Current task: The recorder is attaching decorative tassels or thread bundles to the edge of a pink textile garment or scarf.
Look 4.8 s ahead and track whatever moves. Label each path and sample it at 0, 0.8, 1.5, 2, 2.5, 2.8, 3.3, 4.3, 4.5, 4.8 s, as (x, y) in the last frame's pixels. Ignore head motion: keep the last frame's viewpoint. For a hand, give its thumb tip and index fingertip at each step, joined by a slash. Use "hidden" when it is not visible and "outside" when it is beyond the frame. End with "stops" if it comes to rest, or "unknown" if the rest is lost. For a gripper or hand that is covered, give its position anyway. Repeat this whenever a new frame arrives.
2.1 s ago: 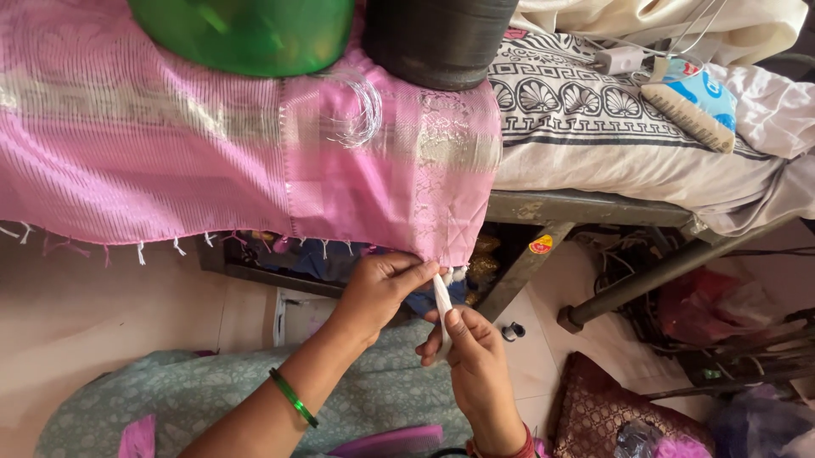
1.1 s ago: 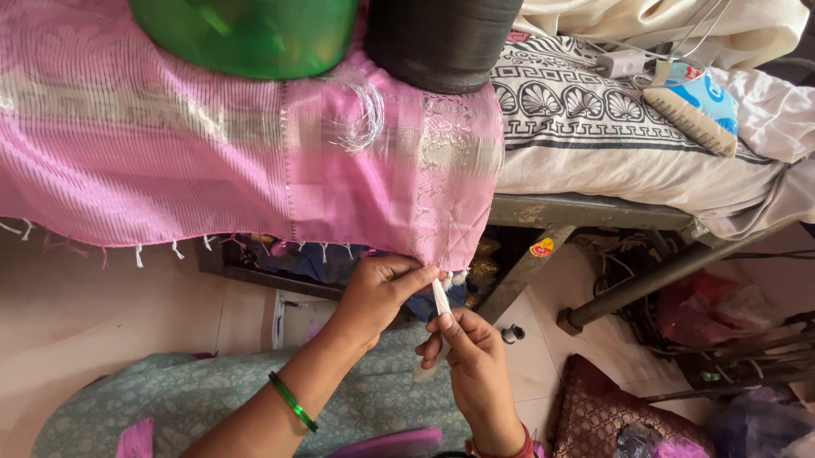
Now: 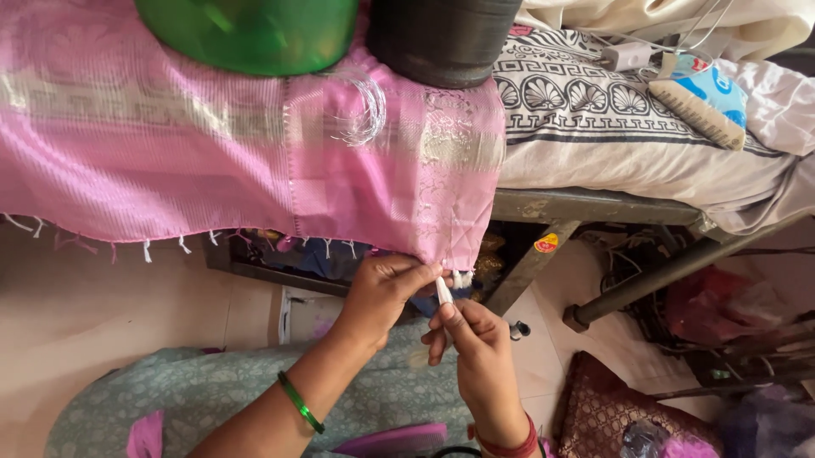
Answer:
white thread tassel bundle: (444, 298) (421, 312) (418, 289) (424, 300) (424, 274) (427, 286) (426, 309) (430, 312) (429, 307) (426, 278)
left hand: (433, 267)/(444, 274) (426, 282)/(439, 289) (416, 288)/(416, 282) (435, 265)/(433, 267) (422, 281)/(425, 282) (417, 289)/(410, 283) (432, 267)/(444, 277) (439, 263)/(452, 270) (435, 266)/(444, 269) (424, 279)/(425, 274)
right hand: (447, 307)/(434, 324) (413, 343)/(409, 348) (431, 262)/(419, 266) (435, 278)/(422, 275) (433, 269)/(431, 264) (438, 264)/(427, 274) (442, 288)/(426, 300) (441, 278)/(426, 288) (448, 282)/(444, 283) (433, 252)/(425, 258)

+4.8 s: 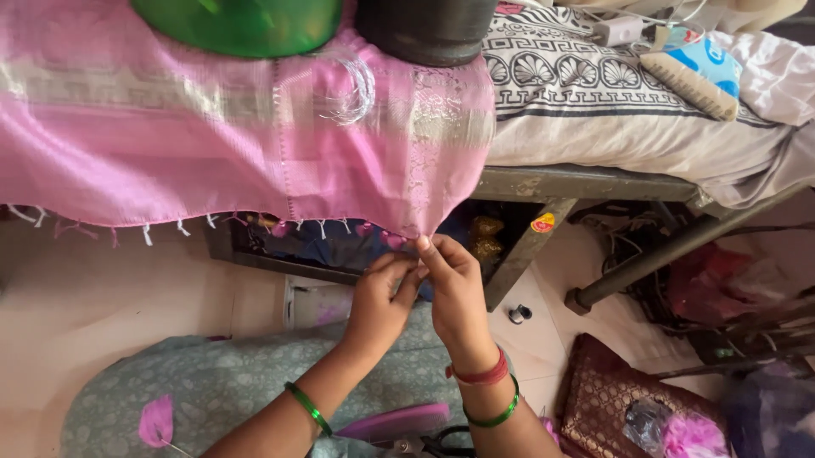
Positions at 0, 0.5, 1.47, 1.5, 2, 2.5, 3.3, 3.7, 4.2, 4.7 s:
white thread tassel bundle: (420, 270) (411, 296) (411, 275) (411, 276) (409, 284) (404, 295) (405, 293) (407, 279) (396, 296) (410, 285)
pink plastic comb: (392, 421) (392, 421) (378, 445) (378, 446) (466, 327) (473, 298) (465, 306) (478, 304) (473, 277) (485, 330)
left hand: (419, 271)/(420, 266) (429, 245)/(432, 244) (423, 240)/(437, 253) (424, 241)/(438, 253) (421, 241)/(433, 257) (423, 243)/(433, 255) (419, 246)/(427, 256) (412, 242)/(414, 251) (411, 244)/(413, 254) (419, 251)/(422, 263)
right hand: (427, 244)/(419, 250) (435, 258)/(417, 260) (403, 442)/(401, 431) (402, 444)/(401, 434) (488, 324)/(470, 305) (509, 309)/(484, 278) (475, 299)/(464, 293) (495, 293)/(481, 280) (503, 287)/(477, 267) (491, 325)/(479, 313)

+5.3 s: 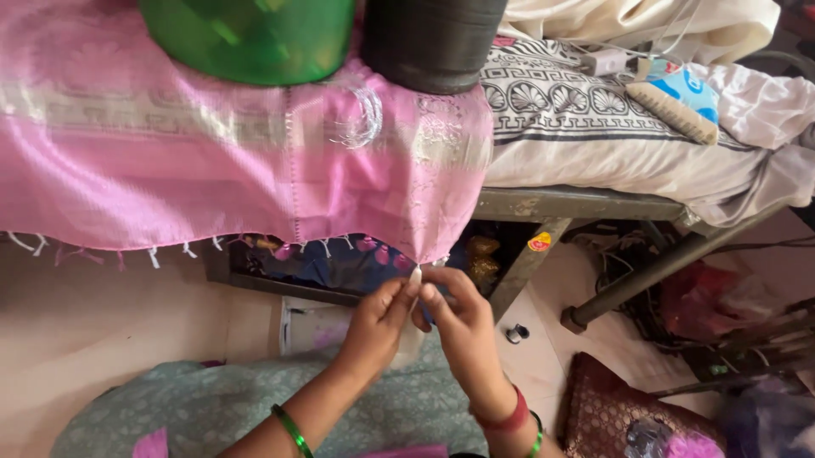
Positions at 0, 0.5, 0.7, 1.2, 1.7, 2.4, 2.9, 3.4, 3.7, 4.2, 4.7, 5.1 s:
white thread tassel bundle: (411, 312) (425, 315) (418, 316) (418, 308) (423, 301) (416, 314) (419, 304) (416, 315) (426, 279) (425, 279) (414, 306) (417, 314)
thin silver thread strand: hidden hidden hidden hidden hidden hidden hidden hidden hidden (361, 114) (422, 249) (421, 318)
left hand: (413, 286)/(426, 298) (424, 270)/(422, 268) (430, 272)/(442, 277) (415, 297)/(409, 291) (427, 269)/(437, 278) (430, 270)/(425, 262) (430, 270)/(435, 271) (430, 274)/(426, 270) (433, 275)/(428, 271) (432, 274)/(429, 272) (426, 273)/(430, 271) (419, 270)/(427, 272)
right hand: (429, 293)/(425, 281) (437, 280)/(421, 281) (428, 288)/(421, 281) (435, 266)/(422, 273) (430, 287)/(413, 296) (441, 281)/(425, 274) (470, 349)/(482, 304) (488, 355)/(496, 329) (420, 126)/(419, 107) (372, 126)/(367, 113) (451, 234)/(446, 232) (441, 325)/(437, 318)

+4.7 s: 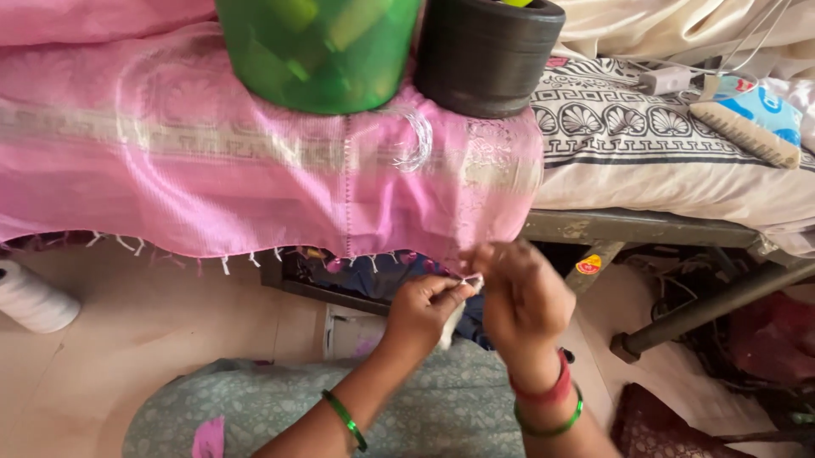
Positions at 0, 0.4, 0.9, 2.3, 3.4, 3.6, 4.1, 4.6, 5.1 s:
white thread tassel bundle: (452, 323) (455, 331) (436, 323) (436, 331) (426, 345) (425, 348) (421, 329) (430, 338) (442, 334)
thin silver thread strand: (466, 270) (459, 336) (595, 320) (465, 319) (438, 270) (445, 275) (455, 289) (443, 269) (468, 285)
left hand: (466, 291)/(469, 288) (459, 287)/(467, 289) (440, 277)/(452, 282) (450, 290)/(454, 293) (437, 282)/(441, 275) (446, 286)/(442, 278) (441, 288)/(443, 285) (449, 287)/(447, 279) (457, 296)/(456, 294)
right hand: (496, 255)/(493, 254) (479, 344)/(475, 337) (711, 330)/(706, 329) (482, 335)/(480, 328) (435, 257)/(438, 257) (451, 249)/(443, 233) (473, 301)/(466, 291) (455, 269)/(444, 259) (470, 298)/(468, 271)

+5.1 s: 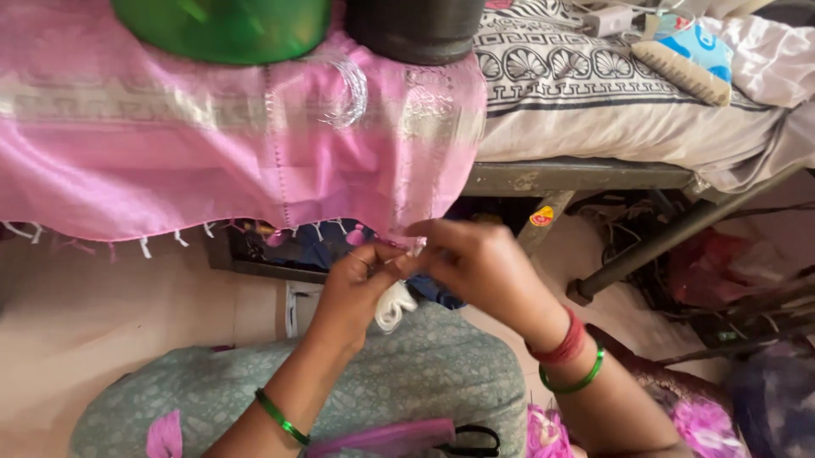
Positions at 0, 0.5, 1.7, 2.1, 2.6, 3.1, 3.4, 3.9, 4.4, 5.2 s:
white thread tassel bundle: (395, 303) (382, 308) (402, 289) (397, 286) (407, 259) (417, 256) (418, 293) (411, 287) (411, 278) (412, 265)
left hand: (407, 262)/(408, 260) (402, 267)/(397, 257) (397, 253)/(388, 244) (398, 263)/(391, 259) (414, 267)/(409, 264) (425, 272)/(423, 263) (410, 257)/(409, 258) (413, 257)/(409, 257) (399, 264)/(399, 252) (424, 286)/(418, 276)
right hand: (416, 263)/(411, 235) (439, 286)/(419, 277) (419, 250)/(414, 250) (416, 253)/(413, 252) (418, 247)/(427, 247) (441, 263)/(428, 249) (428, 259)/(414, 248) (425, 256)/(421, 232) (420, 254)/(411, 236) (430, 262)/(429, 260)

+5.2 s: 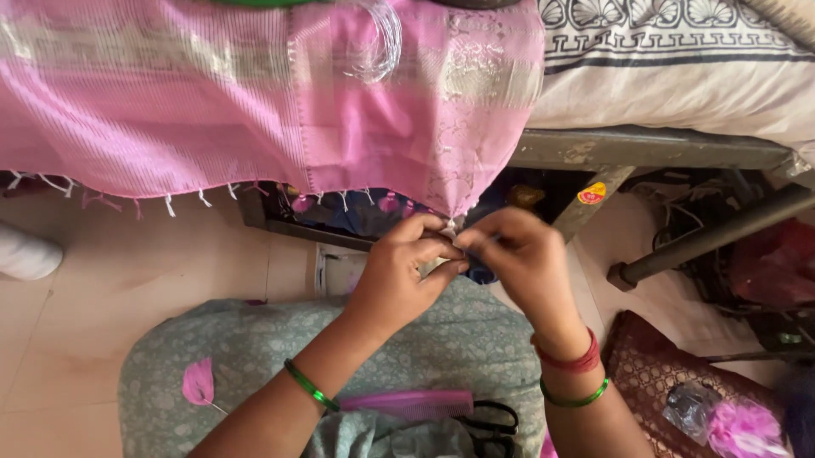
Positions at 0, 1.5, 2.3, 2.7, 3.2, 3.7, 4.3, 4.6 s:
white thread tassel bundle: (450, 242) (429, 269) (427, 269) (440, 274) (437, 279) (432, 276) (420, 272) (437, 252)
thin silver thread strand: (453, 242) (453, 232) (440, 224) (456, 224) (465, 235) (460, 233) (438, 233) (451, 245)
left hand: (461, 266)/(455, 255) (449, 235)/(446, 235) (438, 233)/(438, 231) (441, 229)/(433, 225) (452, 238)/(444, 231) (442, 228)/(433, 227) (422, 229)/(419, 230) (444, 246)/(445, 245)
right hand: (470, 239)/(470, 238) (461, 258)/(458, 246) (452, 245)/(438, 218) (466, 236)/(469, 222) (476, 248)/(486, 221) (485, 235)/(486, 232) (456, 245)/(458, 241) (451, 268)/(451, 266)

